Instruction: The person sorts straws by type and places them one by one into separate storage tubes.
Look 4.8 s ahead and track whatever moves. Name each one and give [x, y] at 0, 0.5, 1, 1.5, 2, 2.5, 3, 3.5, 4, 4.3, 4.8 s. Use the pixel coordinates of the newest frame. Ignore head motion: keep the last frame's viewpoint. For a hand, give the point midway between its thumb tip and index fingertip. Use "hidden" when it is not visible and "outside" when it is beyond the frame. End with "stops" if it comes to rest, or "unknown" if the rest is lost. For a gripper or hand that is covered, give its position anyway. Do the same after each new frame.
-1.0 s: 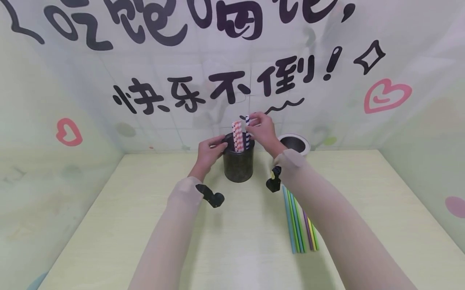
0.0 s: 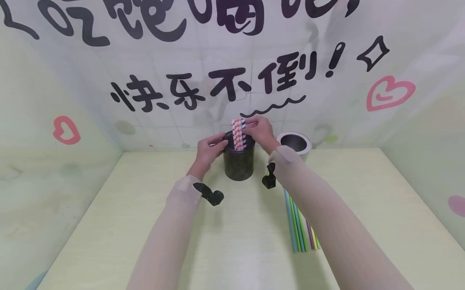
green straw: [318, 242] [318, 242] [318, 242] [318, 242] [318, 242] [318, 242] [318, 242] [318, 242] [341, 216] [344, 216] [347, 211]
left hand: [220, 138] [217, 128] [243, 124] [271, 140] [275, 142] stops
right hand: [238, 126] [248, 121] [275, 122] [301, 129] [312, 147] [304, 174] [300, 181] [300, 184] [300, 184] [300, 184] [307, 173]

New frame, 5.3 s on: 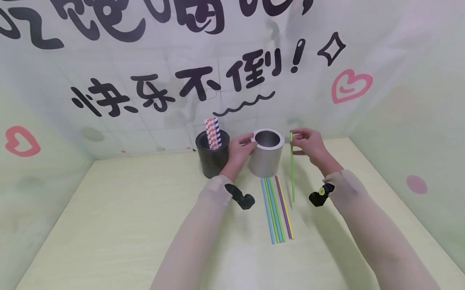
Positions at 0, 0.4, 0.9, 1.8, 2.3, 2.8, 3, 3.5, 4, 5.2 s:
green straw: [292, 168] [288, 148] [280, 120] [270, 122] [264, 132] stops
right hand: [283, 137] [280, 118] [273, 89] [263, 100] [256, 122] [254, 123] [253, 123] [256, 122] [264, 124] [276, 178]

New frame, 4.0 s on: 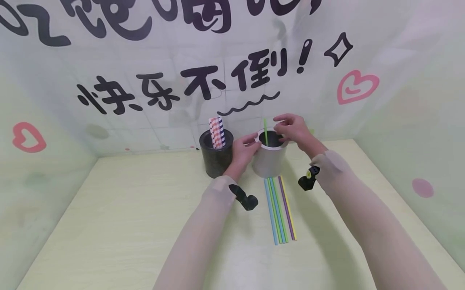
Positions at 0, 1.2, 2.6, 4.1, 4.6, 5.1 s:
yellow straw: [288, 207] [288, 207] [287, 208] [295, 195] [291, 169] [285, 139]
right hand: [268, 124] [279, 179] [276, 180] [284, 165] [281, 139] [278, 109]

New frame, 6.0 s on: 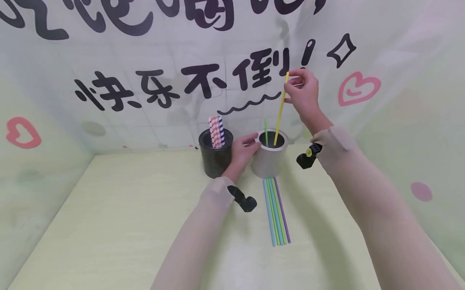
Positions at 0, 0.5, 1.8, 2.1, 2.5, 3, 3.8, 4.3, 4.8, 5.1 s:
yellow straw: [281, 109] [276, 124] [269, 132] stops
right hand: [280, 80] [270, 102] [262, 124] [262, 124] [265, 128] [273, 136] [279, 163] [273, 178] [271, 180] [270, 181]

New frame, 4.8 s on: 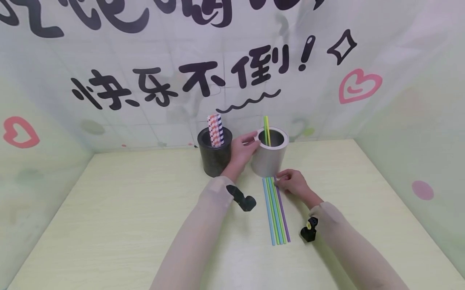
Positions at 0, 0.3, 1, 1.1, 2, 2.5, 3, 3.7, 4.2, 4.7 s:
purple straw: [283, 209] [282, 210] [287, 209] [288, 209] [295, 193] [298, 174] [291, 148] [281, 114] [278, 105] [279, 123]
right hand: [270, 179] [270, 180] [270, 180] [271, 179] [280, 161] [284, 141] [279, 116] [273, 81] [273, 76] [272, 102]

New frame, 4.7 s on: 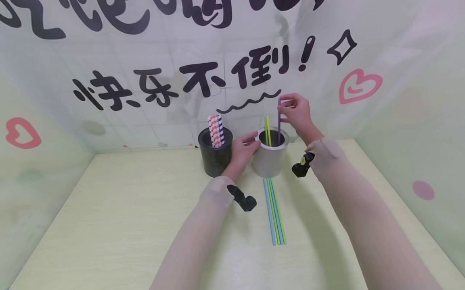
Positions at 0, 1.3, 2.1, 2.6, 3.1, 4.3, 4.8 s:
purple straw: [279, 123] [273, 130] stops
right hand: [272, 103] [267, 121] [271, 123] [270, 143] [270, 170] [267, 182] [267, 183]

